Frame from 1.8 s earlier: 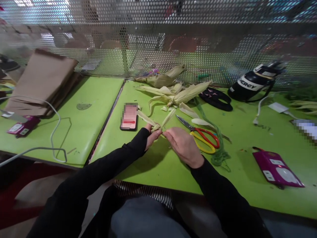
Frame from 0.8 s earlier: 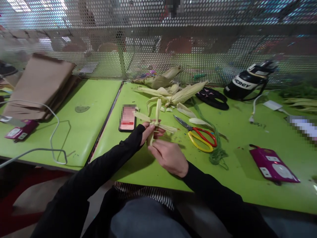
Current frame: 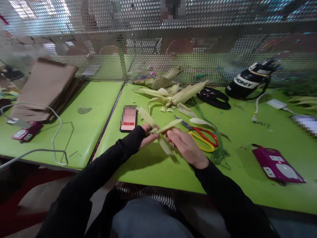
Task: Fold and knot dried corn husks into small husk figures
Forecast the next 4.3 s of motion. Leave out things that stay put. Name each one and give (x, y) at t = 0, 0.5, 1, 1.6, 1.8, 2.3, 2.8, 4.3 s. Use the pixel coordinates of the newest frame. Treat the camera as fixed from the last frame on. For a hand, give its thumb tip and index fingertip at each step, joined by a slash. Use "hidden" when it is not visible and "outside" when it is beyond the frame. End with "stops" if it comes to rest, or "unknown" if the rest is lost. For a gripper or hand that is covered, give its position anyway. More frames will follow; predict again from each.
knotted corn husk figure: (158, 132) (167, 140) (164, 138) (164, 141) (165, 140) (154, 125) (158, 130) (167, 141)
left hand: (160, 135)/(160, 131) (171, 147)/(171, 147) (169, 137)/(169, 143) (167, 136)/(167, 148) (167, 137)/(167, 147) (157, 127)/(161, 124) (160, 129)/(164, 129) (167, 141)/(169, 148)
right hand: (165, 132)/(164, 140) (163, 132)/(165, 134) (164, 129)/(163, 134) (166, 127)/(165, 138) (169, 124)/(168, 135) (152, 140)/(160, 147) (149, 150)/(158, 159) (162, 131)/(166, 133)

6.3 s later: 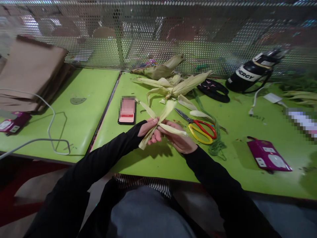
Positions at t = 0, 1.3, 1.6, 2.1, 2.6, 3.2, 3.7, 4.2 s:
knotted corn husk figure: (158, 124) (155, 120) (157, 119) (157, 118) (162, 124) (164, 134) (167, 140) (155, 119)
left hand: (158, 118)/(167, 124) (162, 121)/(159, 120) (160, 122)/(160, 121) (159, 120)/(158, 118) (164, 126)/(165, 128) (162, 136)/(169, 136) (173, 137)/(169, 144) (157, 117)/(160, 121)
right hand: (157, 126)/(153, 125) (159, 127)/(158, 129) (159, 132)/(163, 140) (164, 121)/(163, 128) (162, 115)/(160, 120) (195, 96)/(173, 112) (158, 121)/(158, 126) (178, 102)/(167, 109)

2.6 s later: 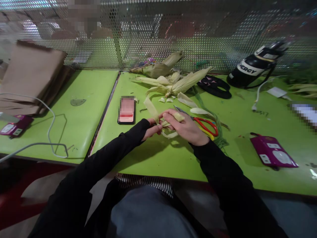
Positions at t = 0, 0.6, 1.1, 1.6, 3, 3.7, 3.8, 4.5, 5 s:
knotted corn husk figure: (161, 123) (164, 133) (166, 138) (155, 117) (158, 121) (158, 123) (157, 123) (159, 122) (153, 115)
left hand: (164, 125)/(165, 127) (162, 135)/(169, 135) (173, 135)/(169, 143) (157, 116)/(159, 119) (157, 120)/(159, 122) (158, 120)/(158, 121) (157, 120)/(157, 121) (161, 121)/(157, 120) (155, 116)/(152, 111)
right hand: (161, 113)/(159, 119) (193, 93)/(172, 111) (156, 120)/(157, 125) (176, 100)/(166, 108) (153, 133)/(150, 135) (162, 123)/(161, 123) (163, 127)/(161, 126) (164, 120)/(164, 120) (156, 126)/(157, 128)

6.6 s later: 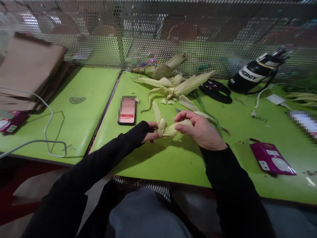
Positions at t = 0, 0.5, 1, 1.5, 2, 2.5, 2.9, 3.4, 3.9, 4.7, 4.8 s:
left hand: (165, 135)/(163, 132) (160, 133)/(162, 131) (161, 131)/(163, 132) (166, 127)/(163, 128) (166, 128)/(166, 125) (161, 126)/(161, 124) (162, 129)/(164, 126) (160, 127)/(160, 127) (163, 129)/(164, 127) (164, 134)/(159, 127) (164, 134)/(160, 126)
right hand: (172, 126)/(174, 121) (159, 130)/(154, 128) (160, 125)/(170, 108) (163, 122)/(169, 123) (163, 123)/(162, 123) (163, 127)/(157, 125) (163, 123)/(159, 121) (161, 125)/(156, 122) (165, 124)/(166, 132) (163, 127)/(172, 132) (164, 127)/(172, 131)

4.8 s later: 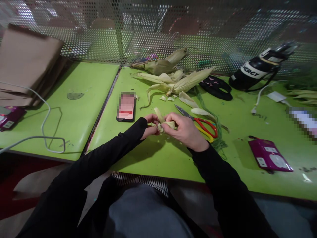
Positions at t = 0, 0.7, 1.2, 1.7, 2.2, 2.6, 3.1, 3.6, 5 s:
left hand: (163, 130)/(159, 122) (165, 125)/(156, 121) (161, 129)/(159, 127) (162, 129)/(160, 124) (159, 129)/(153, 118) (160, 129)/(157, 123) (167, 122)/(162, 119) (169, 129)/(164, 124) (168, 137)/(166, 116)
right hand: (163, 123)/(171, 127) (164, 123)/(162, 125) (164, 127)/(165, 129) (164, 126)/(165, 118) (160, 131)/(157, 126) (165, 130)/(162, 123) (167, 117)/(166, 115) (171, 113)/(173, 116) (163, 121)/(162, 121)

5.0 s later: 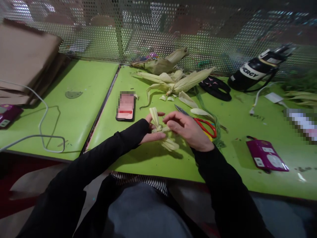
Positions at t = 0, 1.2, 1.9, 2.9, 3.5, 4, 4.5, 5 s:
knotted corn husk figure: (161, 130) (170, 138) (160, 121) (159, 120) (153, 112) (158, 113) (158, 116) (158, 120)
left hand: (168, 137)/(165, 116) (174, 134)/(179, 140) (161, 115)/(166, 117) (155, 114)/(161, 123) (159, 112)/(157, 113) (159, 117)/(165, 112) (160, 117)/(166, 115) (159, 120)/(165, 117)
right hand: (163, 121)/(162, 121) (167, 115)/(160, 121) (164, 116)/(166, 118) (172, 112)/(170, 117) (171, 112)/(169, 118) (153, 124)/(151, 123) (151, 131)/(154, 140) (147, 137)/(147, 144)

